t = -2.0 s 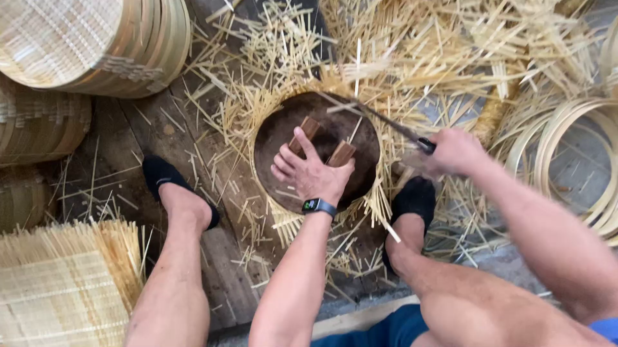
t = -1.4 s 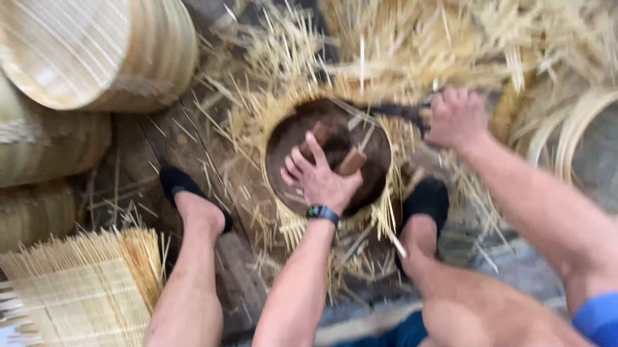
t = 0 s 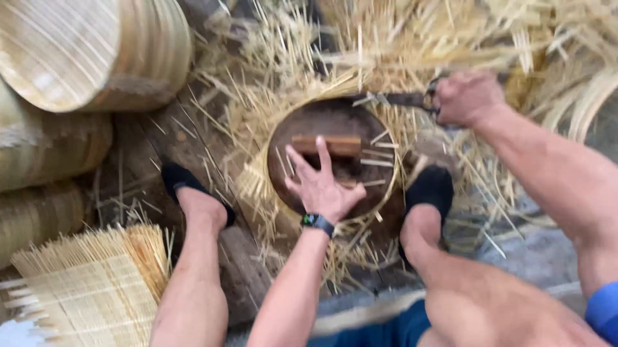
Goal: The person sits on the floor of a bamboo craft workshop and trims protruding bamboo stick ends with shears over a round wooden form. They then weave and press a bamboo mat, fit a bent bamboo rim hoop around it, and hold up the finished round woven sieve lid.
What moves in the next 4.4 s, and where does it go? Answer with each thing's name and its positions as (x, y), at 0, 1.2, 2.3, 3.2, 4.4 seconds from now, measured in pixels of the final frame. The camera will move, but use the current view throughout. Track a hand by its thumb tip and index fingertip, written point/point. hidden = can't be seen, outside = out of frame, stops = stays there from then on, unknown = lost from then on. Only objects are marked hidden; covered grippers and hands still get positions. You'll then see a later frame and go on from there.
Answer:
black metal shears: (410, 100) (376, 111) (360, 114) (381, 110) (384, 113)
round dark wooden form with two handles: (331, 159) (330, 172) (325, 176) stops
round woven bamboo sieve lid: (331, 161) (331, 174) (325, 178) stops
left hand: (363, 187)/(318, 136) (366, 186)/(317, 142) (343, 199)/(335, 150) (323, 147)/(270, 174) (356, 179)/(301, 142)
right hand: (455, 108)/(461, 110) (403, 124)/(424, 95) (394, 121)/(404, 95) (412, 119)/(427, 101) (408, 116)/(413, 103)

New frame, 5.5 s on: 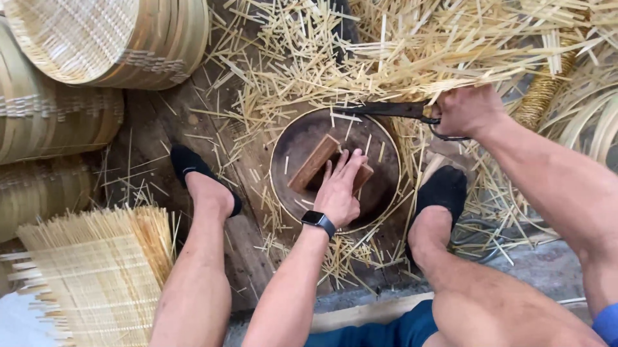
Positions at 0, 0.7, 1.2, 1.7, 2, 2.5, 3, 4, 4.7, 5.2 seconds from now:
black metal shears: (406, 110) (473, 109) outside (473, 91) (462, 88) stops
round dark wooden form with two handles: (335, 169) (334, 174) (336, 173) (343, 175) (347, 179) (347, 180) (342, 181) (349, 138) (341, 137) (317, 158)
round woven bamboo sieve lid: (335, 171) (334, 175) (335, 176) (343, 176) (347, 180) (347, 181) (342, 182) (350, 137) (341, 137) (314, 158)
left hand: (347, 197)/(364, 159) (352, 202)/(367, 170) (354, 202)/(366, 171) (327, 118)/(324, 112) (357, 121)/(348, 117) (362, 119)/(349, 119) (295, 159)/(288, 157) (353, 203)/(347, 203) (320, 204)/(319, 200) (259, 181)/(257, 172)
right hand: (445, 124)/(448, 113) (482, 136)/(511, 141) (554, 11)/outside (473, 133)/(500, 120) (402, 165)/(409, 156) (406, 160)/(409, 160) (405, 177)/(414, 172) (415, 149)/(420, 148) (354, 184)/(340, 170) (315, 201)/(319, 175)

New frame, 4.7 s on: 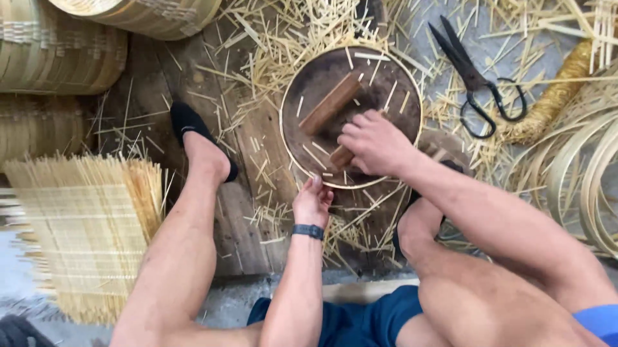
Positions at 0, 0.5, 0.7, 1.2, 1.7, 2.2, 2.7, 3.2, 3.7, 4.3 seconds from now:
round dark wooden form with two handles: (351, 116) (332, 129) (358, 105) (404, 86) (417, 150) (349, 122) stops
round woven bamboo sieve lid: (351, 116) (328, 131) (338, 88) (401, 55) (269, 72) (340, 124) (355, 111) outside outside (112, 24)
square woven bamboo mat: (82, 236) (82, 236) (82, 236) (82, 236) (82, 236) (82, 236) (82, 236) (82, 236) (82, 236) (81, 271)
left hand: (316, 182)/(315, 179) (267, 144)/(264, 135) (311, 147)/(293, 113) (336, 102)/(332, 76) (153, 43)/(198, 55) (265, 73)/(273, 84) (425, 166)/(422, 134) (213, 57)/(232, 43) (150, 19)/outside (186, 198)/(135, 172)
right hand: (359, 165)/(348, 147) (323, 173)/(333, 146) (348, 118)/(357, 103) (373, 129)/(386, 96) (429, 177)/(415, 154) (432, 184)/(422, 162) (439, 176)/(433, 170) (438, 172)/(430, 164) (442, 173)/(433, 165) (439, 165)/(431, 158)

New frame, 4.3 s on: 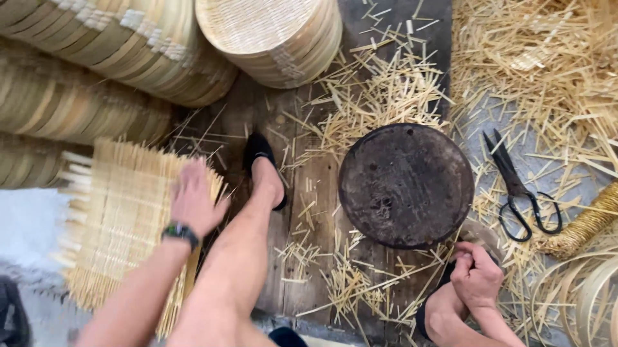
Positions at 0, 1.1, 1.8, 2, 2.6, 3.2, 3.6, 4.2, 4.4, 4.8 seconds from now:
square woven bamboo mat: (130, 229) (74, 217) (405, 199) (405, 195) (413, 195) (410, 191) (408, 186) (412, 185) stops
left hand: (227, 199)/(196, 160) (97, 243)/(93, 229) (379, 282)/(397, 262) (381, 246)/(371, 216) (365, 218)/(341, 187) (374, 232)/(374, 196) (380, 253)/(405, 215) (388, 259)/(411, 220) (390, 260)/(411, 219) (397, 261)/(415, 217)
right hand: (466, 252)/(460, 243) (463, 244)/(455, 240) (483, 231)/(477, 223) (476, 232)/(470, 221) (479, 237)/(487, 224) (453, 236)/(475, 219) (453, 231)/(477, 214) outside outside outside

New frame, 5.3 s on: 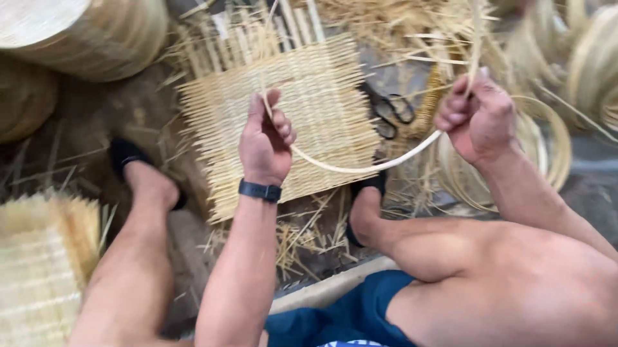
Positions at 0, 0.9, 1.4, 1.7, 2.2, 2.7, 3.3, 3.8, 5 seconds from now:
square woven bamboo mat: (282, 123) (282, 123) (282, 123) (282, 123) (282, 123) (282, 123) (282, 123) (282, 123) (279, 101)
bent bamboo rim hoop: (372, 72) (284, 84) (315, 137) (316, 145) (268, 88) (267, 131) (272, 132) (280, 134) (284, 111)
left hand: (247, 95)/(276, 88) (188, 123)/(208, 137) (212, 120)/(232, 125) (250, 105)/(245, 126) (176, 114)/(201, 119) (211, 155)/(204, 148) (217, 155)/(214, 144) (229, 160)/(223, 157) (250, 64)/(254, 59)
right hand: (486, 68)/(462, 89) (393, 85)/(389, 114) (403, 82)/(392, 110) (394, 88)/(405, 111) (363, 71)/(355, 65) (328, 114)/(326, 101) (331, 110)/(334, 103) (338, 116)/(342, 107) (275, 181)/(267, 152)

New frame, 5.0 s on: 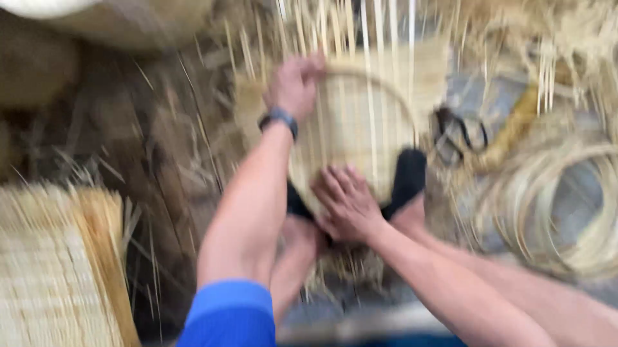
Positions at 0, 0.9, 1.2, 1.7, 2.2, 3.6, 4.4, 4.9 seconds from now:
black metal shears: (450, 125) (450, 125) (450, 125) (450, 125) (450, 125) (450, 125) (450, 125) (431, 114)
square woven bamboo mat: (348, 140) (339, 147) (336, 160) (336, 146) (337, 191) (328, 151) (340, 144) (327, 149)
bent bamboo rim hoop: (350, 149) (339, 151) (336, 163) (335, 146) (337, 193) (332, 146) (340, 144) (328, 151)
left hand: (314, 68)/(320, 61) (323, 71)/(319, 82) (319, 79)/(312, 90) (283, 92)/(281, 117) (243, 139)/(251, 143) (248, 118)/(274, 118) (328, 163)/(304, 127) (367, 158)/(325, 115)
right hand: (317, 215)/(314, 181) (375, 90)/(376, 98) (372, 87)/(372, 99) (344, 75)/(347, 91) (473, 146)/(454, 128) (416, 137)/(395, 142) (345, 146)/(336, 110) (442, 144)/(454, 132)

